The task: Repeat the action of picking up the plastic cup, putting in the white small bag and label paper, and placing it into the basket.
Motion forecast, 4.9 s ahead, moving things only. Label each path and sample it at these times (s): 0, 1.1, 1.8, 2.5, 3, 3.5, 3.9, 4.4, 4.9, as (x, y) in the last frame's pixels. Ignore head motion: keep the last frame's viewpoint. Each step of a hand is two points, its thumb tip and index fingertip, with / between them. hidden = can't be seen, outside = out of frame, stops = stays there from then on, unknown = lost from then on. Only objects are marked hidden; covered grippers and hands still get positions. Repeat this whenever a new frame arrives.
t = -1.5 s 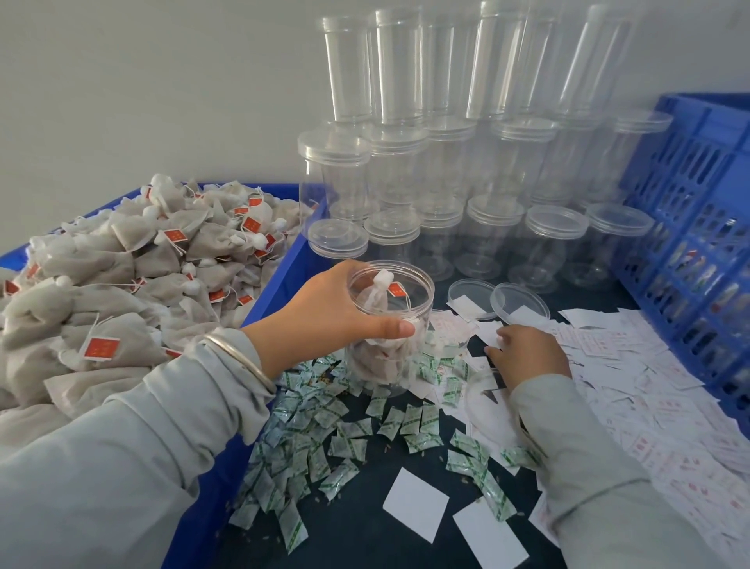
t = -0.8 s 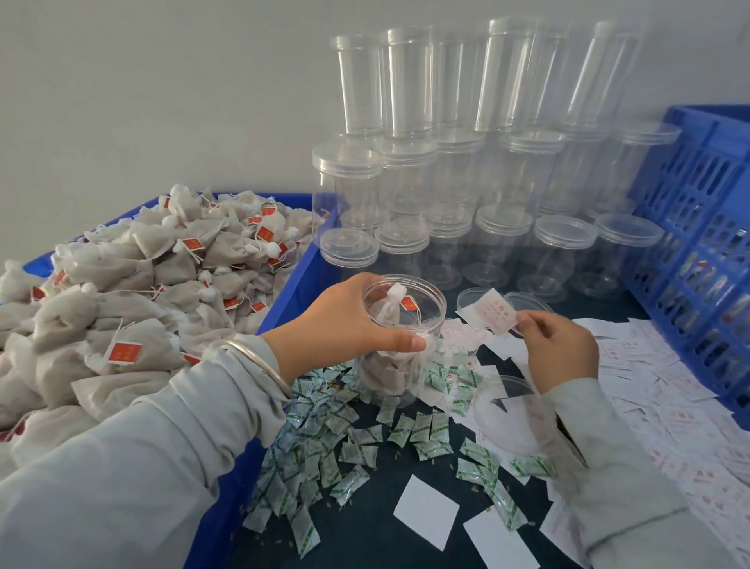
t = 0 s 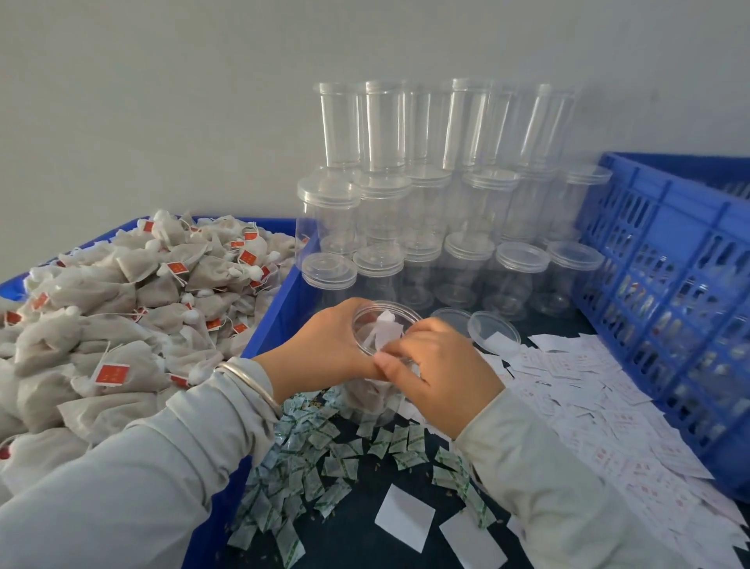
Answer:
clear plastic jar with tea bags: (381, 355) outside outside hidden hidden hidden hidden hidden hidden
white label paper: (388, 336) outside hidden hidden hidden hidden hidden hidden hidden
clear plastic jar: (329, 223) (329, 223) (329, 223) (329, 223) (329, 223) (329, 223) (328, 229) (385, 317) (428, 359)
clear plastic lid: (329, 190) (329, 190) (329, 190) (329, 190) (329, 190) (329, 190) (328, 192) (369, 290) (409, 333)
left hand: (400, 370)/(390, 310) outside outside outside (498, 228)/(521, 221) (290, 267)/(301, 263) (283, 260)/(292, 256) (391, 329)/(359, 250) (432, 381)/(411, 293)
right hand: (377, 350)/(376, 358) outside outside outside (583, 212)/(565, 219) (336, 247)/(368, 218) (292, 232)/(351, 233) (360, 367)/(392, 302) (399, 407)/(429, 327)

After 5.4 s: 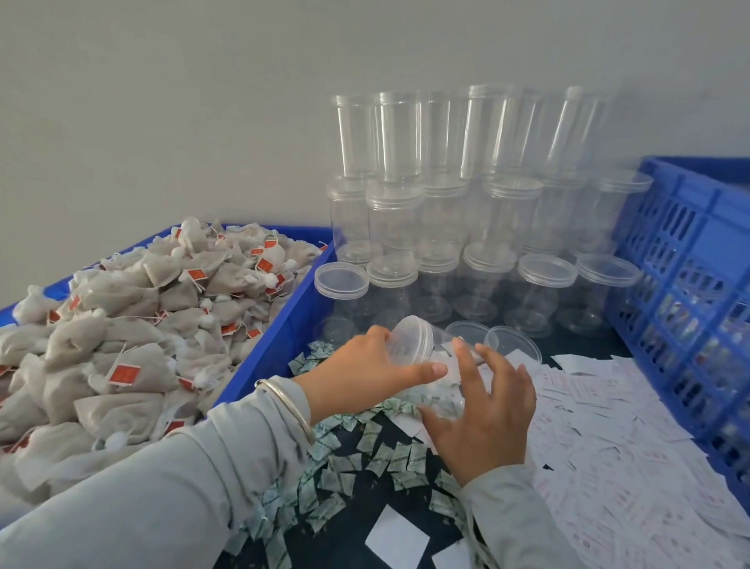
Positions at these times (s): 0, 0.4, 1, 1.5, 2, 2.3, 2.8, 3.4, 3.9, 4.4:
clear plastic jar: (451, 370) (492, 354) (467, 362) (444, 364) (328, 390) (349, 394) (358, 392) stops
clear plastic lid: (409, 347) (359, 322) (372, 345) stops
white tea bag with red tag: hidden hidden hidden hidden hidden hidden (265, 277) (329, 330) (354, 430) (354, 429)
left hand: (446, 367)/(393, 336) (370, 283)/(372, 334) (351, 320)/(363, 334) (260, 263)/(278, 271) (245, 315)/(257, 285) (245, 312)/(242, 283) (269, 257)/(259, 257) (329, 320)/(335, 308) (266, 261)/(270, 259) (265, 337)/(275, 329)
right hand: (416, 405)/(457, 341) (465, 390)/(520, 335) (434, 397)/(499, 340) (401, 405)/(473, 336) (292, 447)/(356, 361) (319, 446)/(372, 377) (320, 442)/(377, 369) stops

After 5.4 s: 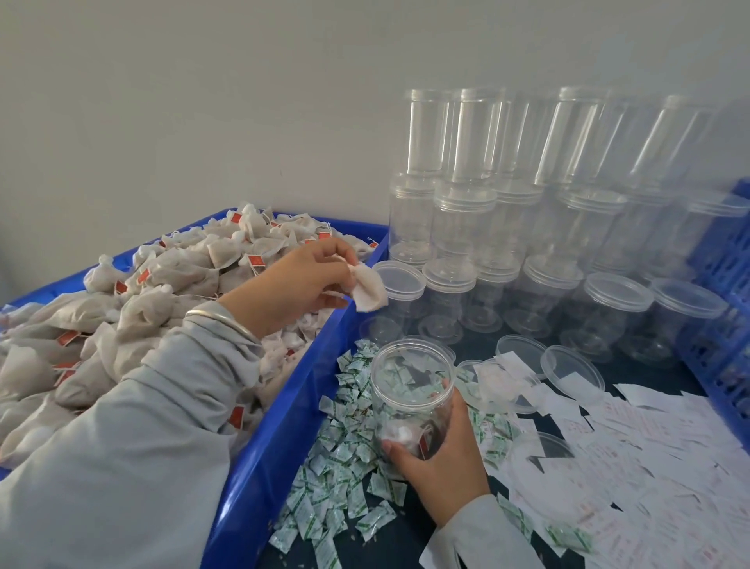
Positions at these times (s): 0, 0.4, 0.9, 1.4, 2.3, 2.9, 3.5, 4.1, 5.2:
white tea bag with red tag: (367, 286) (409, 341) (407, 394) stops
white tea bag with red tag: hidden hidden hidden hidden hidden (378, 307) (431, 387) (432, 418) (432, 422)
left hand: (351, 283)/(357, 269) (393, 336)/(408, 315) (354, 286)/(362, 281) (283, 296)/(282, 285) (277, 266)/(284, 231) (367, 274)/(387, 225) (405, 348)/(445, 304) (278, 260)/(294, 254) (287, 279)/(290, 283)

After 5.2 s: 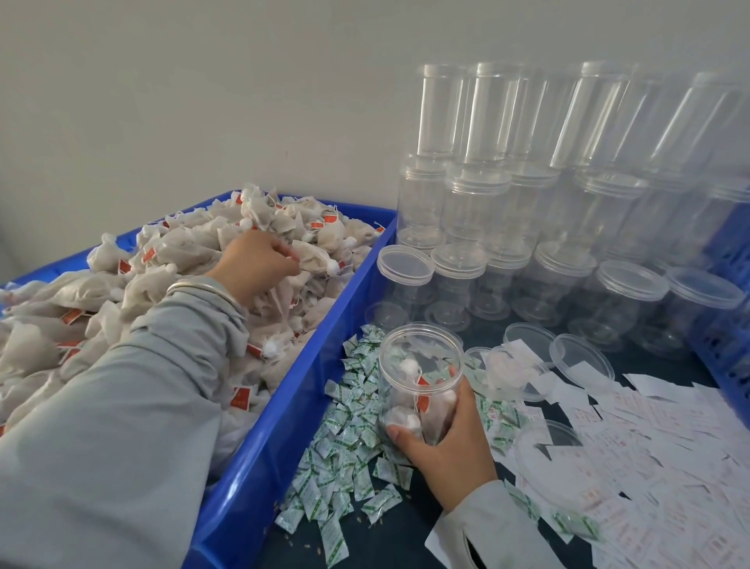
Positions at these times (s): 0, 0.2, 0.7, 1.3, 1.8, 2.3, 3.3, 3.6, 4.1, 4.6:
clear plastic jar: (421, 385) (420, 385) (419, 386) (419, 385) (419, 385) (420, 385) (420, 384) (420, 384) (419, 384) (438, 376)
white tea bag with red tag: (281, 293) (309, 279) (411, 310) (408, 407) (406, 407) (406, 407) (407, 406) (406, 405) hidden hidden
white tea bag with red tag: hidden hidden hidden hidden hidden hidden (320, 272) (377, 258) (428, 378) (451, 366)
left hand: (293, 262)/(297, 265) (317, 262)/(326, 244) (402, 282)/(395, 268) (416, 312)/(420, 307) (300, 275)/(316, 269) (329, 311)/(331, 313) (310, 257)/(309, 273) (360, 239)/(369, 241) (417, 312)/(431, 316) (442, 399)/(453, 296)
right hand: (380, 436)/(437, 361) (380, 436)/(435, 362) (382, 434)/(435, 361) (385, 431)/(433, 361) (380, 434)/(433, 362) (388, 433)/(430, 363) (381, 434)/(432, 360) (385, 434)/(433, 359) (382, 434)/(429, 361) (396, 425)/(441, 377)

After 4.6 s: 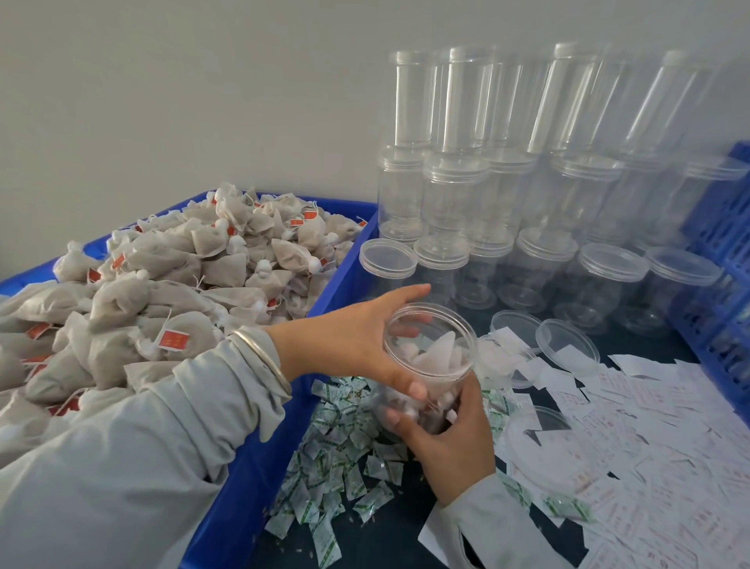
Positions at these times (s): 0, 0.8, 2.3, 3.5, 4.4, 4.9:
clear plastic jar: (423, 370) (395, 321) (453, 354) (516, 395) (520, 395) (512, 397)
white tea bag with red tag: (435, 359) (405, 301) (467, 328) (526, 371) (532, 370) hidden
white label paper: hidden hidden hidden hidden (602, 369) (523, 371)
left hand: (427, 394)/(435, 288) (426, 319)/(385, 252) (499, 355)/(452, 283) (563, 409)/(509, 327) (564, 420)/(514, 330) (554, 415)/(519, 332)
right hand: (383, 422)/(426, 371) (406, 412)/(402, 397) (565, 368)/(552, 352) (599, 412)/(595, 438) (615, 365)/(620, 359) (530, 344)/(526, 327)

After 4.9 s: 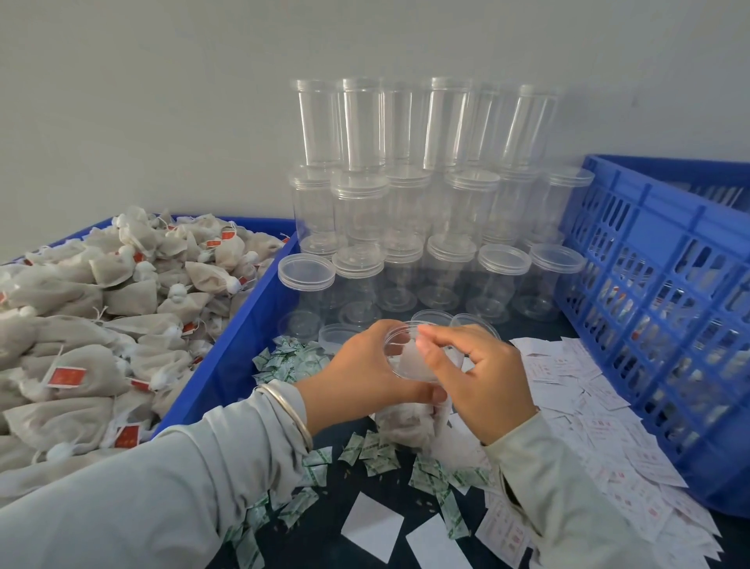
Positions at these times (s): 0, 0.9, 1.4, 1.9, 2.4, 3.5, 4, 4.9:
clear plastic jar: (415, 386) (413, 373) (441, 367) outside outside hidden hidden hidden
white label paper: (416, 361) (405, 348) (432, 340) outside outside hidden hidden hidden
clear plastic jar with lid: (448, 124) (448, 124) (448, 124) (448, 124) (448, 124) (448, 124) (448, 124) (417, 98)
left hand: (447, 396)/(419, 328) (444, 379)/(434, 328) (482, 378)/(442, 307) outside outside outside (454, 180)/(467, 158) (315, 269)/(318, 258)
right hand: (419, 337)/(416, 322) (465, 419)/(462, 381) (467, 377)/(482, 311) outside outside outside (498, 219)/(491, 207) (385, 120)/(453, 71)

